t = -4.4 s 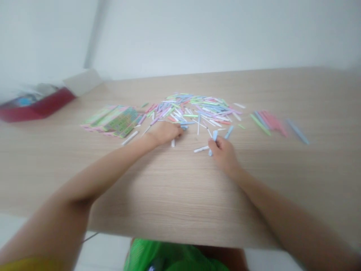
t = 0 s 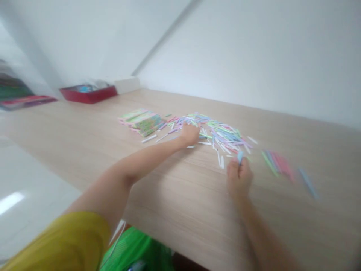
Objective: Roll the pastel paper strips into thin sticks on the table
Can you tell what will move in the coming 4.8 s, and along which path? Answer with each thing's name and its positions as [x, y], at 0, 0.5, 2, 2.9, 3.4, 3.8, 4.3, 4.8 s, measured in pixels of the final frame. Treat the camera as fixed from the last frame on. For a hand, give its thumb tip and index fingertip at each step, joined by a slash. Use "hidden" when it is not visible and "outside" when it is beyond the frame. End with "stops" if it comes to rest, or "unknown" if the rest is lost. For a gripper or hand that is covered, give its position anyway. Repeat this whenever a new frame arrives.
light blue pen barrel: [240, 158] [236, 158] [226, 166] [219, 167] [212, 169] hidden hidden hidden
right hand: [235, 158]/[233, 166] [231, 158]/[230, 168] [222, 169]/[222, 170] [218, 167]/[218, 175] [214, 171]/[211, 174] [211, 174]/[209, 174] [207, 173]/[208, 177] [209, 175]/[208, 177]

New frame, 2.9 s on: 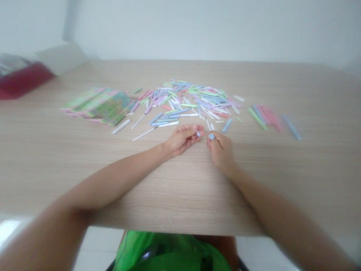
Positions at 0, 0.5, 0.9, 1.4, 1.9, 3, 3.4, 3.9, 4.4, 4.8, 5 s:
light blue pen barrel: [212, 138] [204, 141] hidden hidden hidden hidden [198, 145] [212, 147] [225, 133] [230, 128] [233, 126]
left hand: [202, 126]/[203, 129] [201, 136]/[201, 131] [198, 139]/[203, 142] [208, 132]/[201, 140] [209, 139]/[203, 152] [205, 135]/[195, 130] [198, 129]/[192, 124] [213, 157]/[209, 145] [195, 125]/[197, 124] [201, 109]/[203, 107] [207, 111]/[206, 110]
right hand: [210, 138]/[211, 146] [206, 143]/[204, 147] [203, 147]/[201, 146] [200, 147]/[201, 150] [202, 148]/[201, 149] [195, 153]/[194, 154] [197, 147]/[191, 148] [207, 150]/[208, 154] [221, 136]/[220, 142] [226, 130]/[224, 136] [229, 127]/[226, 135]

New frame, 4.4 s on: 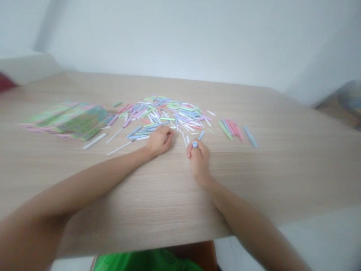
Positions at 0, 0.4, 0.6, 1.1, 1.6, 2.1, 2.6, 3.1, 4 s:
light blue pen barrel: [195, 145] [200, 140] [202, 138] [197, 144] [189, 146] [182, 158] [189, 151] stops
thin white pen refill: [184, 139] [184, 139] [184, 139] [179, 143] [175, 137] [169, 147] [177, 144] [177, 140] [180, 140]
left hand: [171, 137]/[174, 136] [178, 122]/[181, 121] [183, 125]/[183, 124] [186, 137]/[183, 137] [165, 126]/[168, 137] [166, 135]/[170, 146] [184, 145]/[180, 150] [186, 141]/[179, 147] [189, 141]/[184, 146]
right hand: [192, 147]/[191, 153] [197, 141]/[195, 147] [199, 139]/[197, 146] [195, 144]/[193, 152] [188, 147]/[187, 153] [181, 158]/[178, 164] [187, 152]/[184, 157] stops

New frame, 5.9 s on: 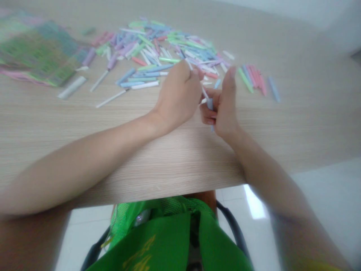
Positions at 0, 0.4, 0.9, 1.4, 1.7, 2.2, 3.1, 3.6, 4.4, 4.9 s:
light blue pen barrel: [210, 109] [328, 103] [217, 121] [207, 119] [215, 118] [225, 117] [209, 79] [199, 80] [185, 70] [202, 102]
thin white pen refill: [197, 81] [175, 78] [207, 125] [197, 113] [200, 116] [202, 115] [189, 94] [189, 106] [221, 93] [270, 92]
left hand: [198, 78]/[202, 82] [185, 57]/[181, 73] [216, 119]/[202, 127] [211, 102]/[204, 109] [211, 106]/[204, 112] [211, 107]/[211, 111] [204, 85]/[201, 92] [194, 75]/[191, 82] [186, 75]/[183, 82] [199, 95]/[199, 102]

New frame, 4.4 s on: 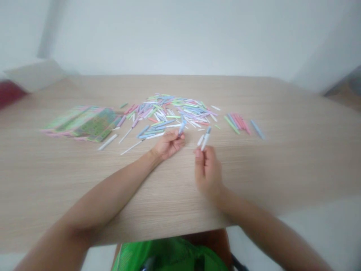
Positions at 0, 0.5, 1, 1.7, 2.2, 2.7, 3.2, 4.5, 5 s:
light blue pen barrel: [182, 129] [194, 147] [197, 151] [200, 149] [199, 150] [194, 159] [194, 161] [203, 148] [206, 152]
thin white pen refill: [204, 144] [228, 147] [221, 147] [211, 147] [210, 145] [204, 151] [201, 153] hidden hidden
left hand: [182, 132]/[181, 135] [191, 144]/[193, 147] [194, 147]/[195, 151] [193, 152]/[196, 147] [193, 153]/[197, 155] [195, 159]/[195, 159] [193, 168]/[197, 166] [196, 149]/[205, 144] [200, 155]/[208, 149]
right hand: [197, 152]/[195, 154] [217, 148]/[215, 148] unknown

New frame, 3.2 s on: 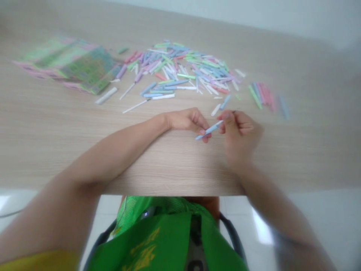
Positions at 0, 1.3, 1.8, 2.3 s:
light blue pen barrel: [208, 132] [223, 117] [226, 124] [226, 131]
thin white pen refill: [220, 123] hidden hidden [260, 132]
left hand: [208, 139]/[208, 139] [215, 118]/[226, 114] [219, 126]/[228, 120] [220, 131]/[229, 128]

